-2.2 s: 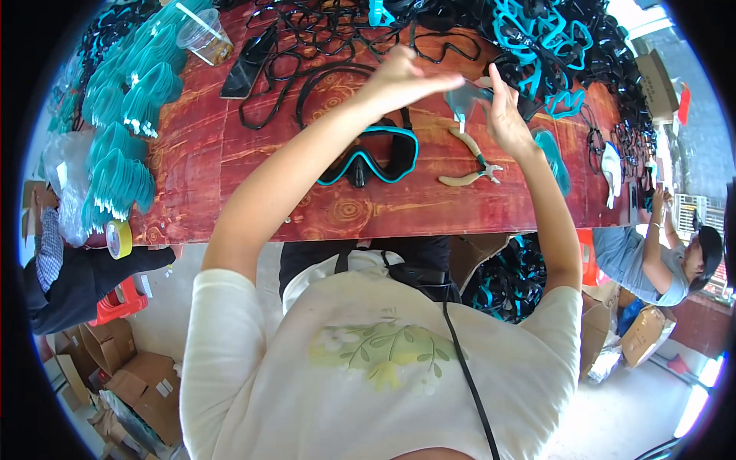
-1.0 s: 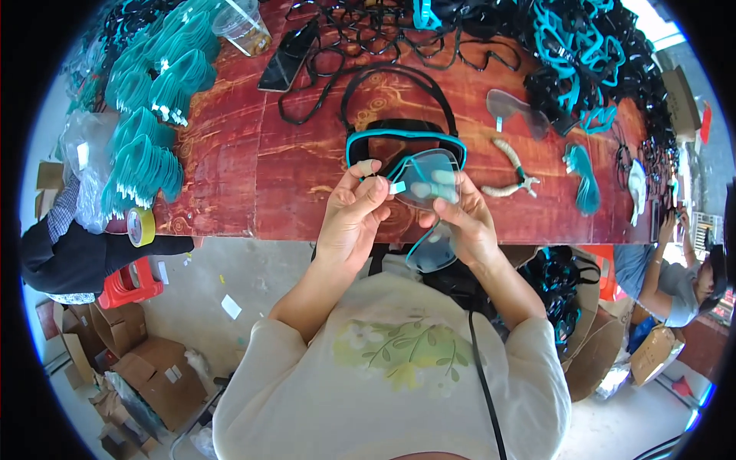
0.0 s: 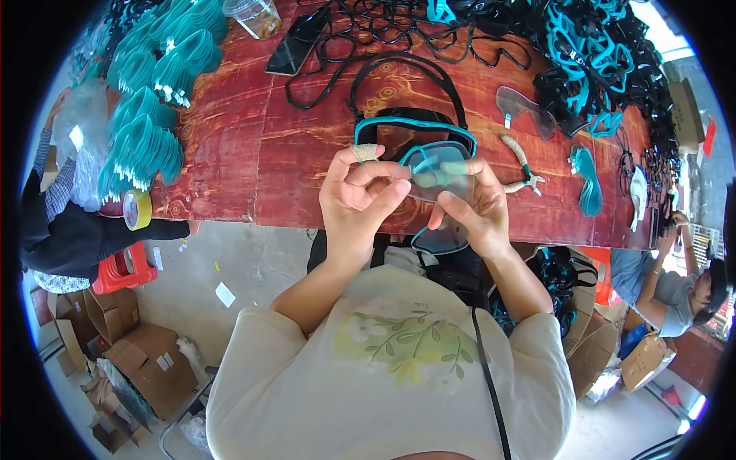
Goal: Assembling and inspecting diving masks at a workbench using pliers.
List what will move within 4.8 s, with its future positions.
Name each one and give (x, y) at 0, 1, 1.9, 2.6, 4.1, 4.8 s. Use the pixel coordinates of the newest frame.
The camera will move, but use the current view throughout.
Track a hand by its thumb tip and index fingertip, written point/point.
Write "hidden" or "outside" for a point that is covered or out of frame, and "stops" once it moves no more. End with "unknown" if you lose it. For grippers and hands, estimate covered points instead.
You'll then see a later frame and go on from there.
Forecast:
black and teal diving mask: (414, 138) (414, 138) (398, 140) (397, 147) (424, 150) (427, 152)
clear mask lens: (440, 193) (400, 147) (393, 146) (395, 149) (424, 148) (426, 147)
left hand: (401, 185)/(377, 151) (364, 164)/(337, 131) (378, 169)/(354, 128) (372, 169)/(360, 128) (399, 145)/(388, 118) (397, 143)/(385, 116)
right hand: (443, 200)/(448, 172) (408, 155)/(389, 141) (412, 160)/(396, 133) (402, 158)/(405, 124) (430, 166)/(429, 143) (438, 164)/(425, 145)

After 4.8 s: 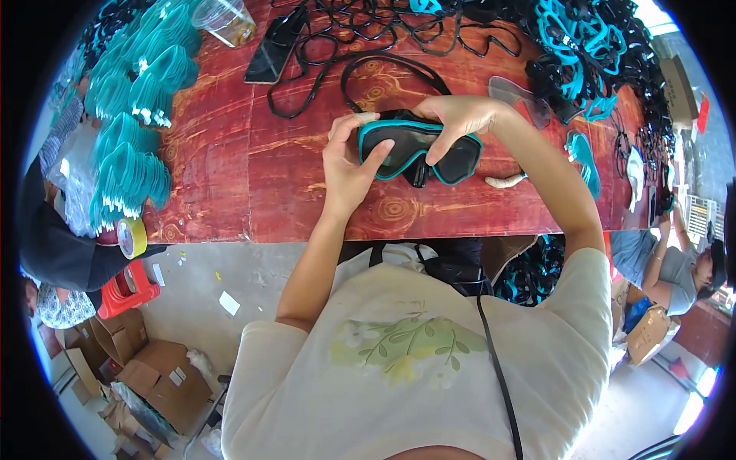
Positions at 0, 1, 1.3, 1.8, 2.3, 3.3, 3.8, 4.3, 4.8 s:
black and teal diving mask: (420, 149) (416, 146) (417, 140) (442, 115) (428, 100) (396, 131) (393, 135) (400, 154) (396, 152)
clear mask lens: (420, 147) (415, 138) (417, 132) (437, 100) (423, 86) (395, 123) (392, 127) (399, 146) (395, 147)
black lens retaining rim: (490, 39) (490, 39) (490, 39) (490, 39) (490, 39) (490, 39) (490, 39) (491, 36) (539, 174)
left hand: (389, 145)/(374, 118) (383, 132)/(363, 115) (414, 128)/(398, 113) (407, 85)/(398, 89) (388, 71)/(380, 78) (355, 137)/(332, 110) (355, 148)/(333, 117) (356, 160)/(340, 124) (374, 203)/(349, 135)
right hand: (434, 165)/(418, 144) (447, 130)/(444, 115) (444, 126)/(442, 109) (479, 151)/(453, 91) (448, 95)/(447, 68) (433, 128)/(435, 101) (432, 138)/(442, 106) (471, 54)/(480, 40) (574, 171)/(561, 159)

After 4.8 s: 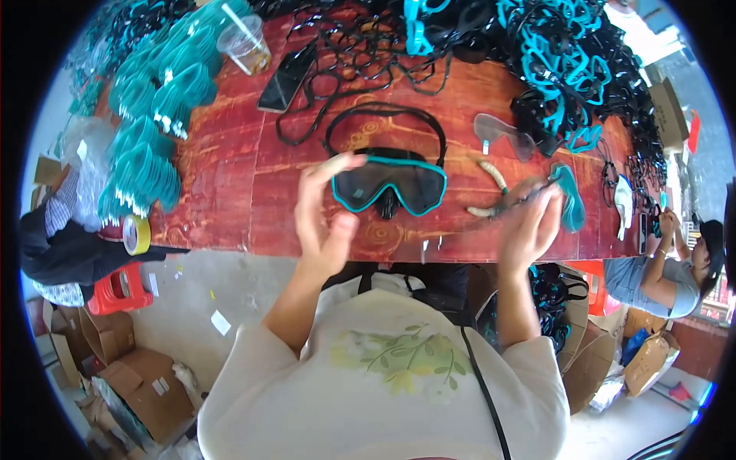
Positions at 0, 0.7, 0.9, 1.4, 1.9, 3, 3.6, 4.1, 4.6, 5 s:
black and teal diving mask: (389, 185) (389, 185) (389, 185) (384, 182) (393, 190) (408, 194) (401, 190) (396, 188) (408, 192) (410, 185)
clear mask lens: (389, 179) (389, 179) (389, 179) (382, 182) (393, 190) (409, 192) (401, 191) (399, 189) (409, 186) (409, 184)
black lens retaining rim: (515, 200) (381, 209) (380, 179) (378, 177) (388, 185) (411, 193) hidden hidden (406, 186) hidden
pliers with wrapped handles: (495, 193) (495, 193) (495, 193) (495, 193) (495, 193) (508, 194) (434, 158) (424, 148) (501, 158) (475, 168)
left hand: (359, 216)/(344, 160) (377, 211)/(377, 208) (368, 188)/(356, 170) (383, 191)/(362, 163) (390, 200)/(373, 171) (377, 176)/(371, 171) (381, 172)/(376, 174) (384, 168)/(378, 170) (361, 168)/(361, 168) (364, 161)/(365, 153)
right hand: (547, 194)/(535, 185) (413, 215)/(421, 188) (402, 186)/(407, 173) (399, 180)/(406, 167) (412, 188)/(412, 169) (497, 190)/(508, 174) (495, 145)/(470, 83) (481, 134)/(453, 82) (486, 142)/(484, 126) (444, 182)/(448, 176)

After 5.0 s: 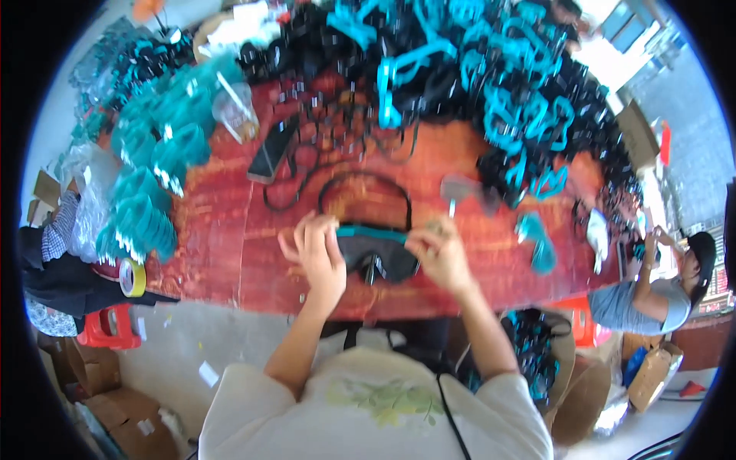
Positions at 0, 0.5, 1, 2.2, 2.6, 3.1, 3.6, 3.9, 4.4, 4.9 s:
black and teal diving mask: (377, 251) (368, 254) (372, 252) (366, 253) (361, 247) (362, 246) (378, 249) (388, 248) (367, 258) (363, 263)
clear mask lens: (377, 250) (395, 265) (396, 261) hidden (362, 264) (362, 260) (379, 265) (382, 261) (355, 259) (349, 263)
pliers with wrapped handles: (435, 230) (424, 237) (446, 229) hidden (484, 261) stops
left hand: (334, 232)/(335, 224) (391, 246)/(389, 238) (388, 242)/(389, 234) (396, 271)/(379, 249) (336, 251)/(319, 242) (336, 239)/(326, 223) (354, 241)/(343, 226) (371, 238)/(366, 218) (366, 233)/(330, 202) (368, 248)/(334, 209)
right hand: (409, 245)/(412, 239) (407, 247)/(412, 235) (475, 217)/(476, 183) (448, 269)/(471, 233) (392, 265)/(407, 244) (393, 257)/(405, 240) (409, 251)/(422, 243) (405, 256)/(401, 219) (369, 277)/(366, 245) (368, 291)/(367, 247)

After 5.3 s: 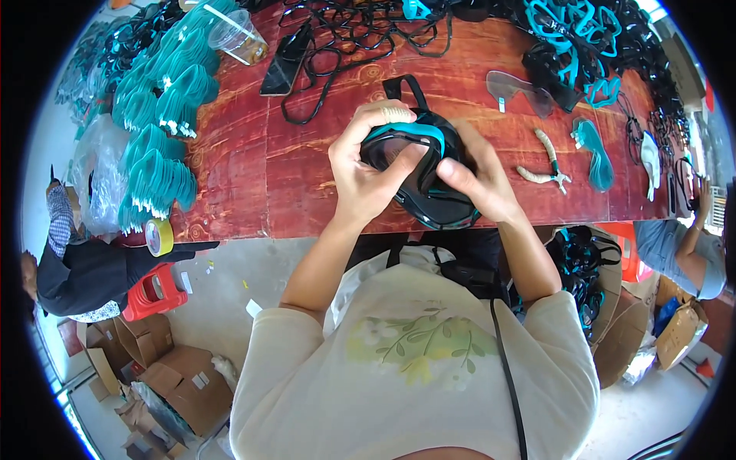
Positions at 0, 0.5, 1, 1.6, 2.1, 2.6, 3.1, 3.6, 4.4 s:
black and teal diving mask: (422, 170) (420, 179) (422, 191) (407, 151) (409, 164) (412, 164) (353, 151) (361, 165) (366, 171)
clear mask lens: (408, 178) (412, 187) (410, 195) (400, 168) (409, 178) (377, 170) (355, 166) (381, 174) (383, 177)
pliers with wrapped handles: (546, 166) (546, 166) (546, 166) (544, 170) (481, 150) (469, 129) (449, 152) (437, 165) (437, 165)
left hand: (420, 148)/(409, 119) (423, 161)/(411, 138) (427, 192)/(428, 162) (400, 138)/(392, 126) (407, 144)/(398, 134) (411, 154)/(404, 144) (314, 175)/(295, 166) (381, 157)/(378, 133) (380, 158)/(379, 143)
right hand: (433, 170)/(429, 132) (428, 165)/(429, 134) (433, 187)/(446, 168) (518, 150)/(530, 136) (557, 214)/(553, 63) (564, 147)/(507, 46) (438, 148)/(446, 112) (405, 158)/(408, 138) (398, 156)/(402, 146)

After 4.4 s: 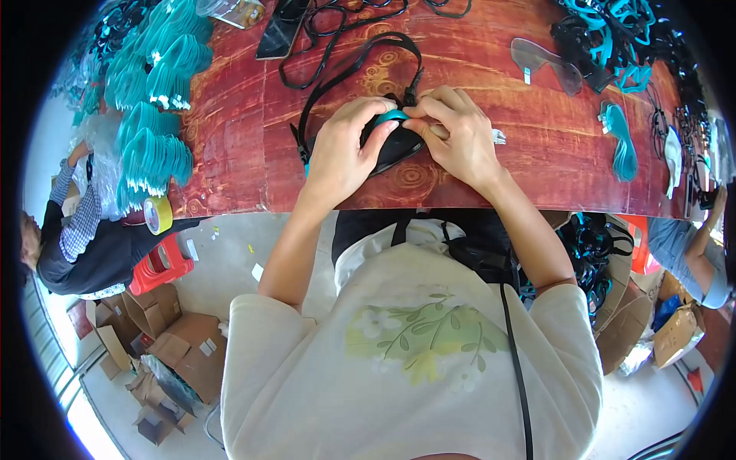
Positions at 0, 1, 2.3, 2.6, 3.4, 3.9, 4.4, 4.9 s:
black and teal diving mask: (374, 140) (375, 142) (377, 151) (372, 148) (376, 117) (387, 111) (367, 113) (363, 94)
clear mask lens: (393, 147) (397, 145) (396, 162) (398, 157) (396, 137) (375, 106) (357, 97) hidden
pliers with wrapped handles: (483, 133) (431, 96) (549, 121) (521, 154) stops
left hand: (391, 126)/(389, 109) (394, 122)/(389, 110) (388, 107)/(397, 95) (366, 98)/(378, 68) (373, 141)/(357, 108) (384, 70)/(406, 86) (362, 70)/(347, 56) (354, 101)/(344, 86)
right hand: (411, 124)/(416, 113) (458, 84)/(451, 13) (566, 142)/(582, 88) (446, 164)/(461, 89) (413, 132)/(423, 108) (443, 122)/(471, 87) (395, 98)/(389, 87) (374, 92)/(362, 75)

